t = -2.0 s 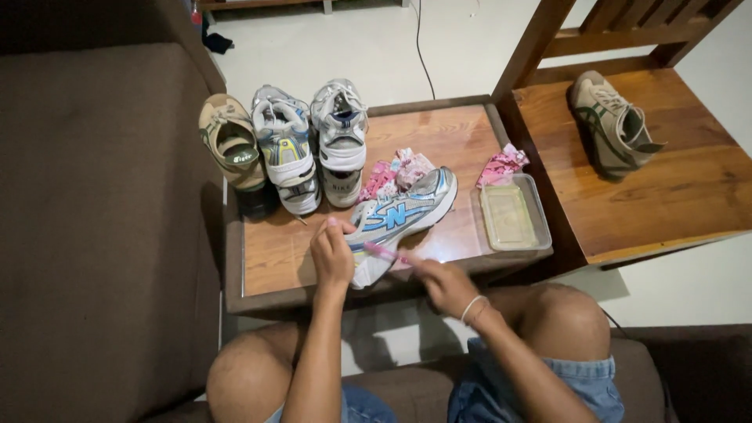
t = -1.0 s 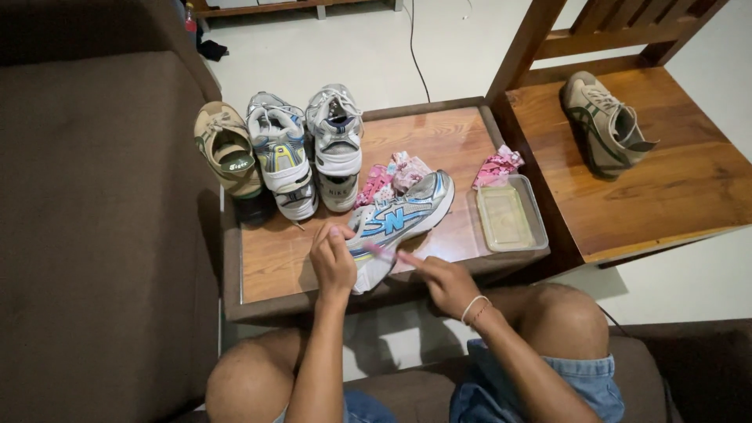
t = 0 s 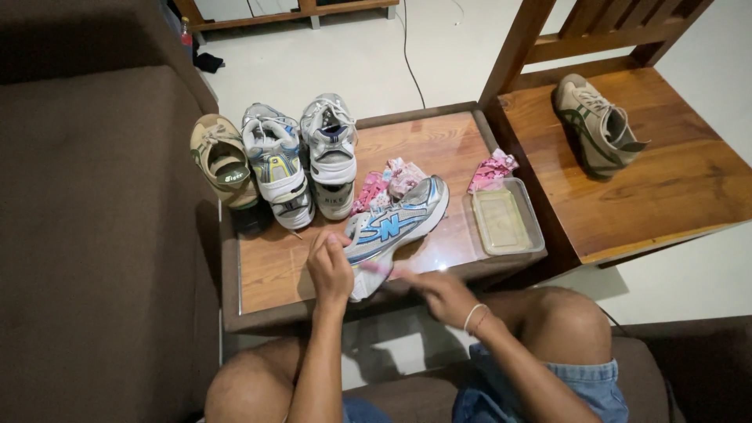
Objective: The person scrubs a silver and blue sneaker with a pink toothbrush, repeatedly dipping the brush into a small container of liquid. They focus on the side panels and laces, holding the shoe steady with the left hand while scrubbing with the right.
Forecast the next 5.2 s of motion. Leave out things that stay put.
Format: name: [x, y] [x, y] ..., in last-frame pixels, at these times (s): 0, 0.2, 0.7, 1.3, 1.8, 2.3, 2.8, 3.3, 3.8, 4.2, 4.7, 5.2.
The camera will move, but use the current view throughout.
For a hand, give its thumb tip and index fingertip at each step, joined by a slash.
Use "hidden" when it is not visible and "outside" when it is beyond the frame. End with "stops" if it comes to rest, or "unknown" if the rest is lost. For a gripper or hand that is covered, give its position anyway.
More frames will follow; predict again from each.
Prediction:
silver and blue sneaker: [390, 231] [389, 233] [390, 232] [391, 231] [392, 233] [392, 234] [393, 233] [394, 234] [394, 233] [393, 234] [395, 236] [405, 245]
pink toothbrush: [391, 271] [383, 288] [401, 262] [400, 270] [507, 230] [428, 242] [454, 221] [443, 229] [441, 234] [442, 229] [509, 222] [508, 224]
left hand: [330, 236]/[348, 248] [331, 235]/[347, 249] [331, 236]/[348, 249] [335, 234]/[348, 248] [338, 233]/[348, 249] [339, 233]/[349, 252] [344, 233]/[347, 254] [348, 234]/[348, 255] [348, 233]/[348, 258] [347, 234]/[347, 258] [349, 236]/[348, 260] [361, 259]/[346, 237]
right hand: [421, 288]/[400, 277] [416, 304]/[387, 288] [429, 278]/[408, 263] [437, 289]/[414, 277] [518, 258]/[508, 235] [456, 271]/[435, 247] [469, 252]/[458, 244] [465, 255]/[452, 244] [460, 260]/[444, 239] [463, 255]/[449, 235] [514, 251]/[510, 222] [518, 265]/[511, 231]

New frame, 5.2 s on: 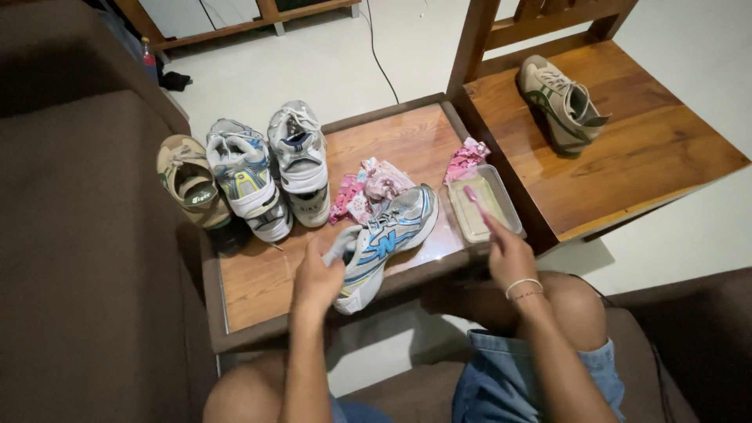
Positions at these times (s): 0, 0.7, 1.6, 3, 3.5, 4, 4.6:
silver and blue sneaker: [383, 241] [370, 242] [371, 237] [345, 236] [345, 236] [345, 236] [367, 233]
pink toothbrush: [481, 208] [431, 218] [425, 214] [468, 209] [422, 208] [399, 221] [416, 224]
left hand: [338, 259]/[322, 239] [319, 268]/[321, 247] [324, 253]/[327, 234] unknown
right hand: [495, 247]/[485, 214] [448, 245]/[435, 223] [442, 243]/[427, 218] [480, 235]/[471, 212] [436, 235]/[422, 210] [421, 242]/[403, 224] [433, 247]/[418, 224]

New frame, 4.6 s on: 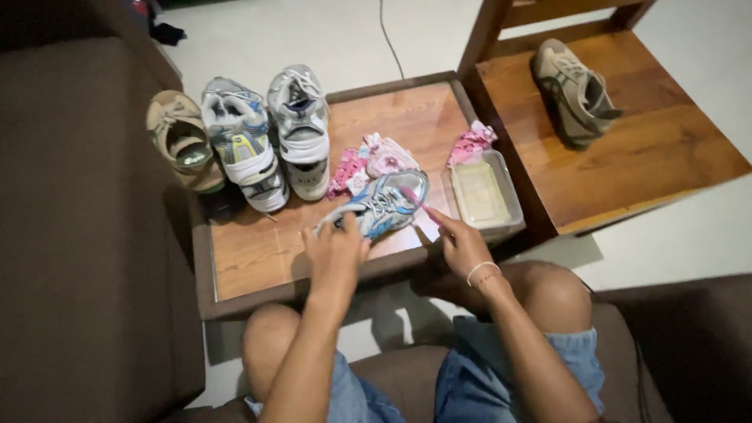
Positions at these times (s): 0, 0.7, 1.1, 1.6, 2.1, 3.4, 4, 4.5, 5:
silver and blue sneaker: [374, 214] [379, 212] [378, 227] [376, 215] [373, 213] [361, 228] [360, 239] [358, 221] [353, 208]
pink toothbrush: [424, 208] [436, 202] [436, 218] [436, 204] [412, 221] [410, 140] [420, 134] [419, 123] [431, 138]
pink and white floral cloth: [371, 162] [371, 162] [371, 162] [371, 162] [371, 162] [371, 162] [361, 179] [365, 138] [365, 138]
left hand: [367, 240]/[347, 217] [373, 250]/[364, 209] [357, 246]/[349, 215] [360, 211]/[342, 199] [361, 210]/[341, 199] [353, 253]/[346, 244] [356, 261]/[349, 246] [350, 242]/[345, 235] [353, 225]/[346, 206]
right hand: [440, 233]/[426, 209] [453, 232]/[439, 206] [446, 240]/[433, 226] [453, 230]/[436, 210] [431, 247]/[418, 238] [413, 151]/[415, 156] [370, 172]/[353, 169] [406, 148]/[418, 131] [428, 137]/[429, 137]

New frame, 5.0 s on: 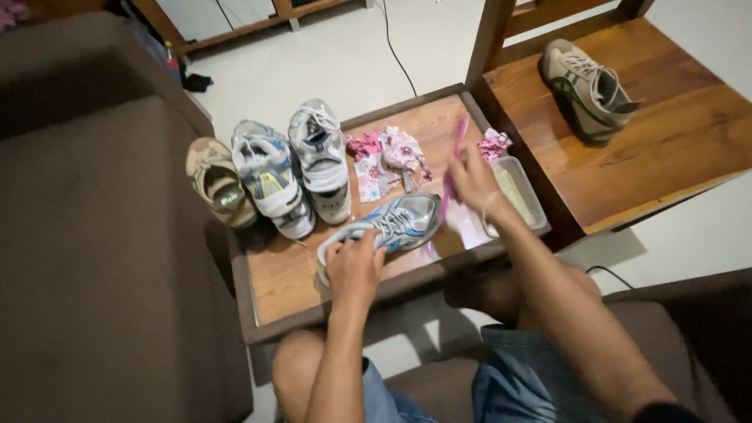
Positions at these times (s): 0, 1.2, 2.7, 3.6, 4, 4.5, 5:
silver and blue sneaker: [382, 234] [386, 246] [383, 240] [385, 241] [383, 239] [396, 253] [395, 251]
pink toothbrush: [454, 162] [450, 222] [437, 234] [435, 233] [426, 243] [426, 238] [431, 236]
left hand: [383, 250]/[375, 232] [342, 252]/[347, 239] [340, 252]/[344, 246] [352, 260]/[371, 229] [344, 250]/[350, 235] [351, 246]/[342, 238] [350, 246]/[347, 246]
right hand: [450, 160]/[451, 160] [465, 238]/[449, 224] [447, 258]/[429, 236] [444, 259]/[432, 237] [440, 267]/[421, 240] [444, 263]/[428, 237] [449, 260]/[434, 236]

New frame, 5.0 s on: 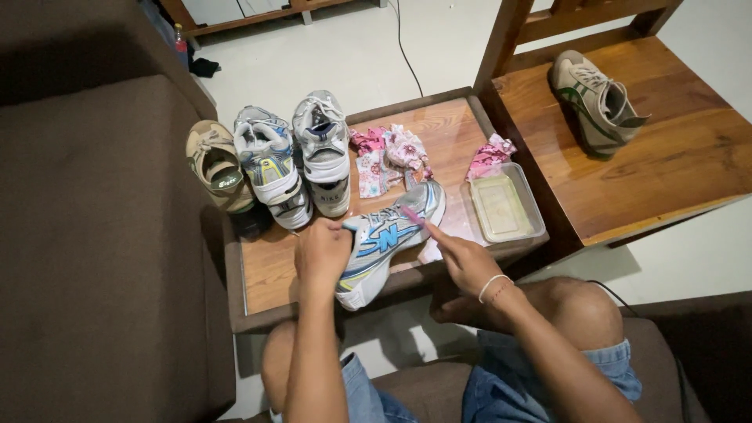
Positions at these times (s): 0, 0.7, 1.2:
pink toothbrush: [424, 224] [421, 238] [446, 206]
left hand: [343, 231]/[340, 231] [380, 243]/[354, 251] [375, 241]/[353, 255]
right hand: [441, 251]/[428, 226] [445, 257]/[426, 239] [463, 236]/[447, 214]

